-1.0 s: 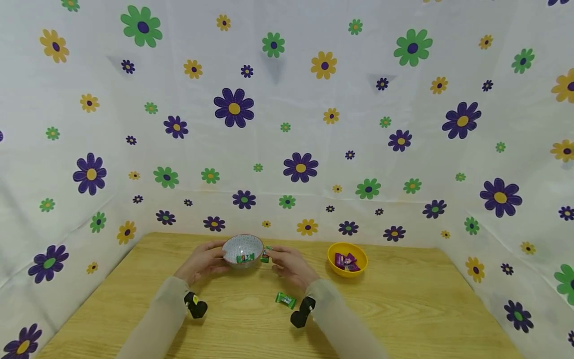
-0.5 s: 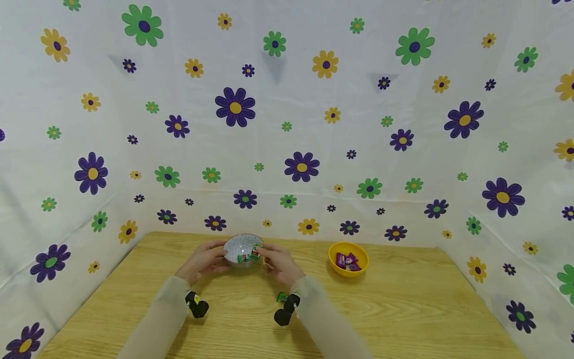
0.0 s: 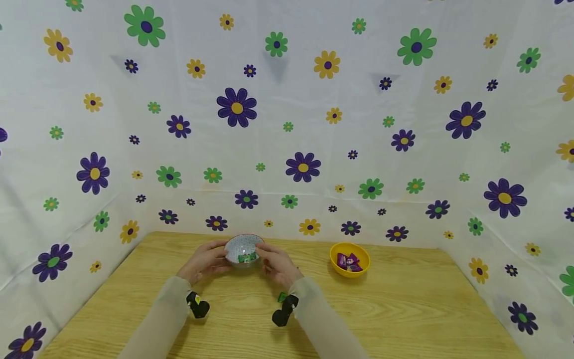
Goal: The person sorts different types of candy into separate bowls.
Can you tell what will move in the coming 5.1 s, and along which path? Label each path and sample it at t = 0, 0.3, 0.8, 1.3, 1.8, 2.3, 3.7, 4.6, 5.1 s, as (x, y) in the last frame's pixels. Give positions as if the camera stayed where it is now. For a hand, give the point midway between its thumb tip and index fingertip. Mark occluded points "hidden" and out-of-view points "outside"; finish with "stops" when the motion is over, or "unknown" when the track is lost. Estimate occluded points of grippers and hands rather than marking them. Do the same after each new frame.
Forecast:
green wrapped candy: (284, 297) (284, 297) (284, 297) (284, 297) (284, 297) (288, 300) (277, 280) (259, 249) (248, 253)
right hand: (250, 242) (256, 243) (268, 247) (273, 269) (276, 285) (277, 290) (272, 272) (255, 242) (254, 244)

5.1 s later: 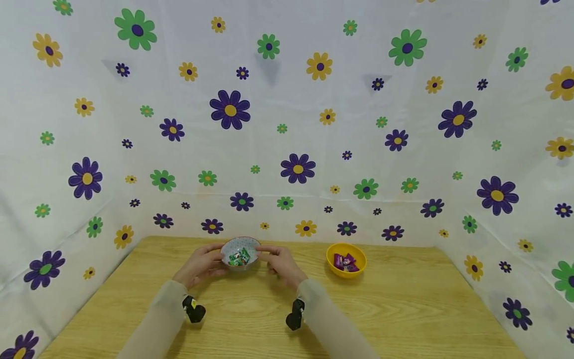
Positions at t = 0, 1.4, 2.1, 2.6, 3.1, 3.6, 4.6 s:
green wrapped candy: (285, 273) (285, 273) (286, 272) (285, 272) (282, 267) (277, 259) (248, 249)
right hand: (250, 246) (278, 257) (278, 266) (278, 265) (276, 262) (270, 254) (246, 244)

